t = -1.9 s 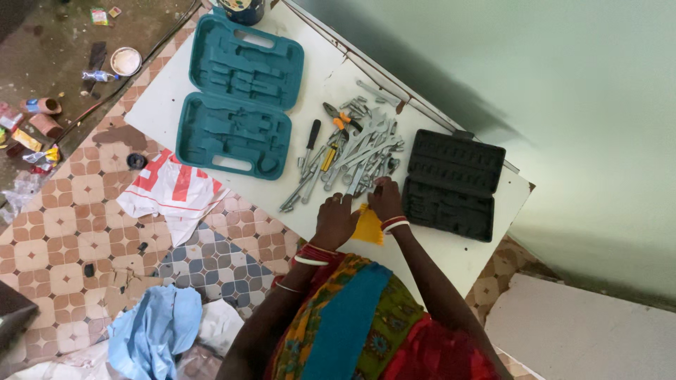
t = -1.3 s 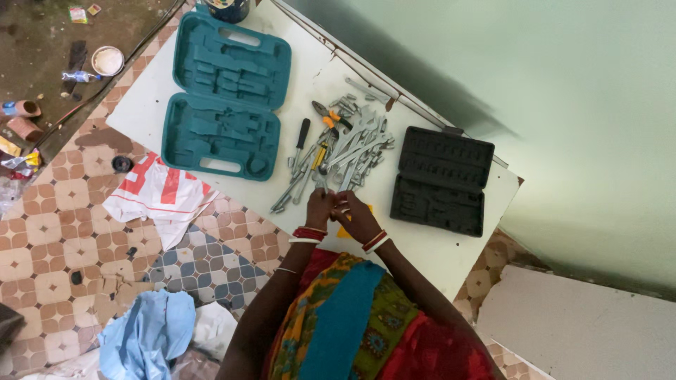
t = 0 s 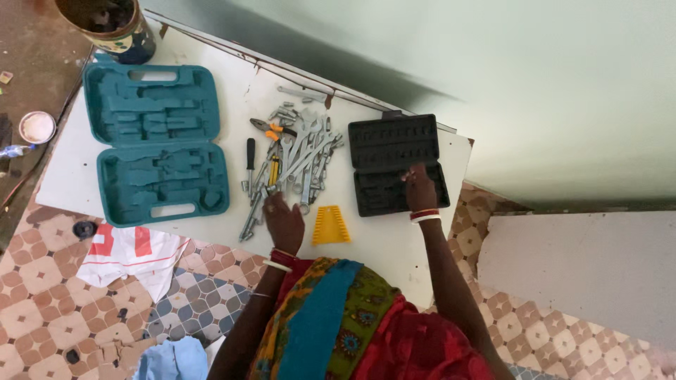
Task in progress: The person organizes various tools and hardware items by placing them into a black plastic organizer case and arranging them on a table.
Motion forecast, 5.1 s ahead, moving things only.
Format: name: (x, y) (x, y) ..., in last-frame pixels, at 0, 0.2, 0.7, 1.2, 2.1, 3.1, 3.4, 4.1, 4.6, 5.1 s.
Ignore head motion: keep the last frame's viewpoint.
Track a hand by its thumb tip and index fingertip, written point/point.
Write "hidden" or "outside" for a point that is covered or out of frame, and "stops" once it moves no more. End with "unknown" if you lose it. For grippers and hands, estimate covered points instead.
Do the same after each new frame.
black plastic organizer case: (397, 165) (394, 185) (384, 210) stops
ratchet with red and black handle: (266, 195) (273, 213) stops
small silver socket: (407, 176) (394, 206) (392, 222) (404, 191) (387, 184) stops
left hand: (297, 206)/(279, 195) (343, 195)/(335, 185) (340, 212)/(334, 206) (339, 213)/(332, 209) (341, 215)/(333, 211) (342, 214)/(334, 209) (341, 215)/(333, 210) (375, 202)/(368, 169) stops
right hand: (409, 172)/(410, 171) (393, 206)/(397, 202) (395, 218)/(396, 216) (402, 195)/(408, 182) (386, 188)/(391, 174) (388, 180)/(388, 171) (390, 183)/(387, 169) (385, 193)/(391, 171) (385, 192)/(386, 176) (387, 188)/(389, 173)

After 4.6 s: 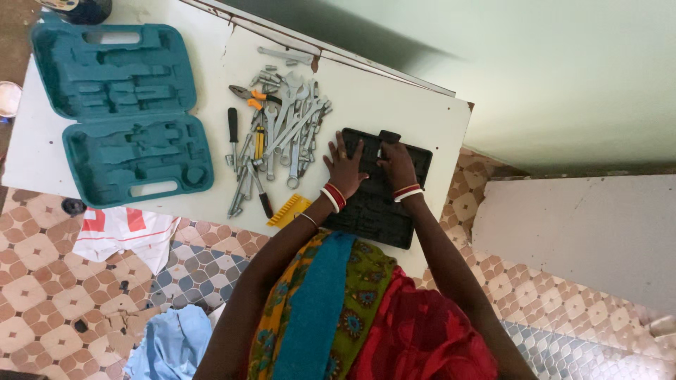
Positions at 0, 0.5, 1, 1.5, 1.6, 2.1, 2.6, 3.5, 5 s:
right hand: (379, 163)/(380, 146) (381, 159)/(383, 143) (383, 155)/(381, 149) (395, 152)/(385, 141) (392, 155)/(385, 143) (382, 162)/(385, 147) (380, 161)/(384, 148) (381, 162)/(382, 147) (376, 155)/(375, 146)

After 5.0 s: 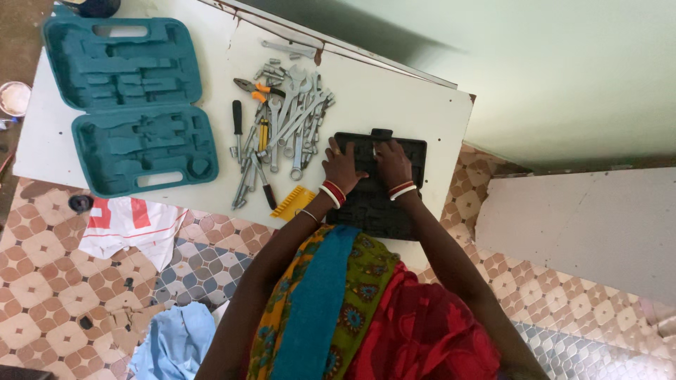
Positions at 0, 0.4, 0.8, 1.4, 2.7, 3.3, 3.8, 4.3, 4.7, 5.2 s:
small silver socket: hidden hidden hidden hidden (336, 99) (389, 104) (391, 152) (376, 154) (366, 151) (366, 152)
right hand: (377, 154)/(376, 145) (373, 158)/(381, 149) (381, 152)/(375, 139) (376, 157)/(377, 141) (339, 104)/(334, 97) (387, 113)/(385, 104) (390, 156)/(390, 146) (375, 156)/(375, 143) (364, 157)/(370, 143) (365, 161)/(370, 141)

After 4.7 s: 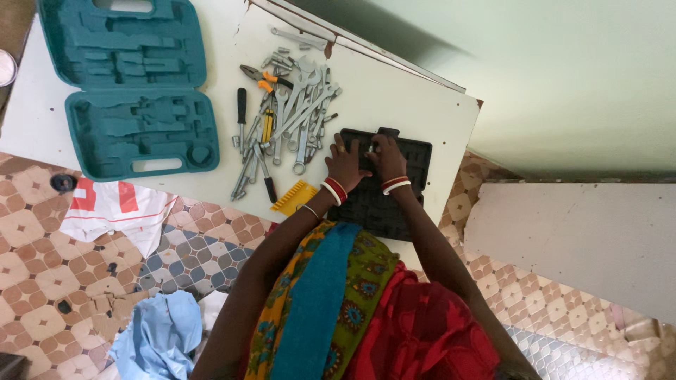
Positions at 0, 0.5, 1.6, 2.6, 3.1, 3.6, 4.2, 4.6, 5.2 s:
small silver bit socket: hidden hidden hidden hidden hidden hidden (342, 87) (350, 104) (374, 143)
right hand: (368, 154)/(375, 141) (368, 158)/(375, 139) (376, 147)/(374, 140) (394, 142)/(385, 137) (396, 145)/(392, 140) (371, 100)/(366, 99) (345, 92)/(344, 85) (353, 105)/(358, 100) (375, 142)/(373, 137)

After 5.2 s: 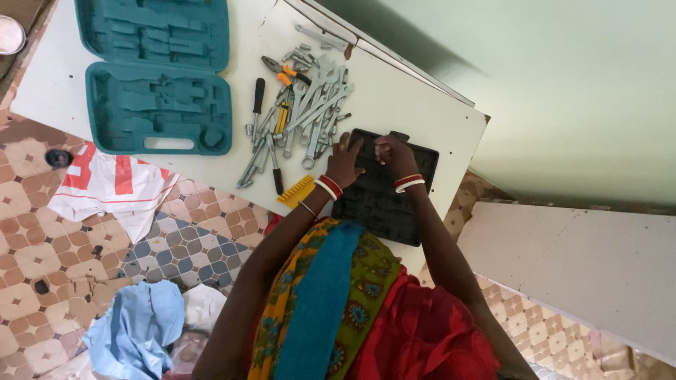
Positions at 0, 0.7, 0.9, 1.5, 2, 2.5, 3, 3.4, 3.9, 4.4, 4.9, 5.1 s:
small silver bit socket: (344, 117) (344, 117) (344, 117) (344, 117) (344, 117) (344, 117) (344, 117) (341, 114) (360, 115) (359, 148) stops
right hand: (379, 149)/(378, 144) (374, 148)/(375, 139) (374, 152)/(376, 142) (377, 148)/(372, 139) (369, 151)/(371, 144) (369, 153)/(370, 143) (365, 113)/(362, 110) (345, 109)/(342, 109) (363, 112)/(359, 111) (367, 149)/(359, 145) (361, 153)/(362, 137) (361, 153)/(363, 137)

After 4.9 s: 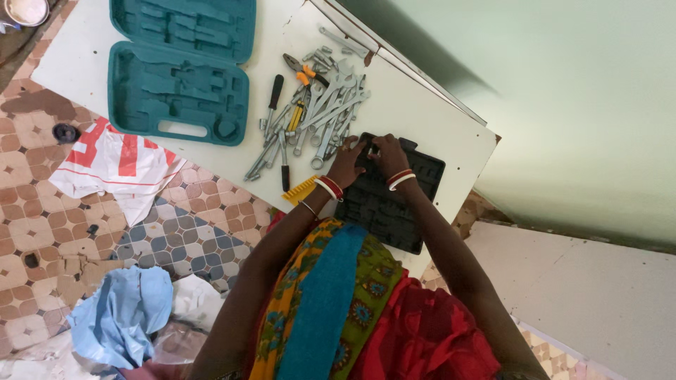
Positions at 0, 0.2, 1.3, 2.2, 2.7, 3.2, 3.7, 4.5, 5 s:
small silver bit socket: hidden hidden hidden hidden hidden (341, 137) (369, 137) (362, 146) (360, 148)
left hand: (362, 171)/(364, 142) (363, 170)/(364, 141) (374, 167)/(373, 134) (360, 170)/(363, 140) (363, 172)/(364, 145) (364, 171)/(364, 145) (355, 162)/(355, 137) stops
right hand: (371, 156)/(374, 141) (371, 156)/(375, 141) (376, 153)/(380, 144) (378, 151)/(372, 145) (364, 115)/(361, 114) (340, 131)/(343, 118) (372, 139)/(372, 131) (367, 144)/(365, 142) (363, 151)/(363, 143)

